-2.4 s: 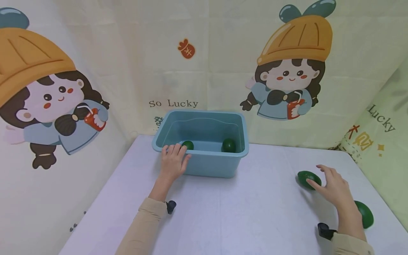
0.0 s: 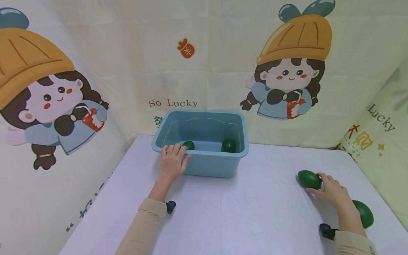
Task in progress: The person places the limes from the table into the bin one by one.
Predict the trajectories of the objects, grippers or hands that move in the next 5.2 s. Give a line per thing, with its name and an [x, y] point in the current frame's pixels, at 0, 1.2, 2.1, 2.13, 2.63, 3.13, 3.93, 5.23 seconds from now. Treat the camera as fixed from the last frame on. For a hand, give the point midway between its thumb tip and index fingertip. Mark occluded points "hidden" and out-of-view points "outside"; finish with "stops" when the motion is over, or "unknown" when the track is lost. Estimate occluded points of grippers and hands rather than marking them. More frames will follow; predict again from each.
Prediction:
green lime: [309, 180] [309, 177] [307, 172] [306, 171] [303, 167] [298, 165] [291, 157] [276, 143]
right hand: [315, 184] [315, 181] [312, 175] [312, 175] [309, 171] [303, 169] [295, 160] [281, 147]

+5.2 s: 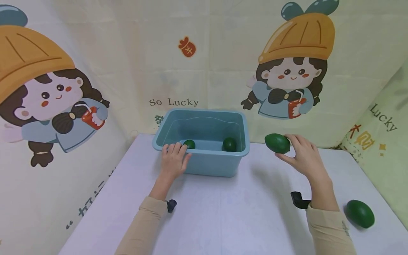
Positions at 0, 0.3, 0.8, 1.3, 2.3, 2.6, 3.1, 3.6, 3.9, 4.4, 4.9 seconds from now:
green lime: [277, 143] [274, 139] [266, 134] [254, 129] [233, 129] [229, 128] [225, 131] [222, 133] [220, 132] [191, 141] [191, 141]
right hand: [282, 147] [278, 143] [271, 138] [260, 135] [238, 134] [233, 134] [228, 135] [224, 136] [222, 135] stops

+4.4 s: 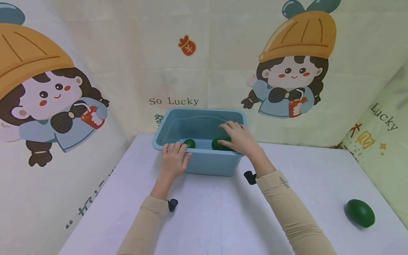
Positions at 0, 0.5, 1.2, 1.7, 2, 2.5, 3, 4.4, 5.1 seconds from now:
right hand: [219, 135] [221, 134] [229, 136] [236, 137] [240, 137] [249, 138] [257, 142] [282, 156] [295, 164]

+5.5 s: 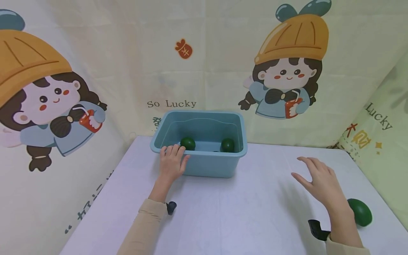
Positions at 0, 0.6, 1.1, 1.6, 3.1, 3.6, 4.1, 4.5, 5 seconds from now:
right hand: [298, 169] [309, 175] [321, 181] [334, 189] [361, 210] [363, 213] [363, 216] [363, 217] [365, 222]

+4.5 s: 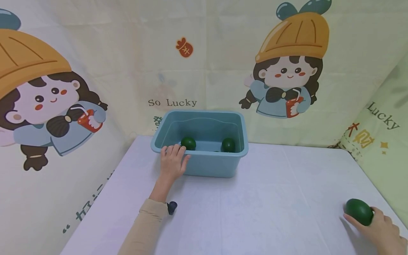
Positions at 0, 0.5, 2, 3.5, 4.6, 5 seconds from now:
green lime: [360, 212] [359, 212] [355, 201] [331, 178] [304, 162] [296, 156]
right hand: [365, 217] [368, 222] [361, 209] [336, 182] [309, 165] [301, 160]

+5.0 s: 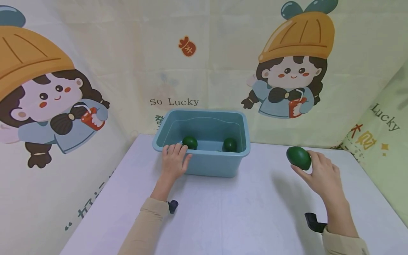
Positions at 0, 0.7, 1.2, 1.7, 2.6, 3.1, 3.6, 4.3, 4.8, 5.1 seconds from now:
green lime: [299, 158] [286, 150] [278, 145] [270, 141] [253, 137] [242, 135] [232, 134] [226, 134] [222, 133] [220, 132]
right hand: [303, 161] [290, 153] [281, 148] [273, 144] [256, 139] [244, 137] [234, 136] [227, 135] [223, 133] [220, 132]

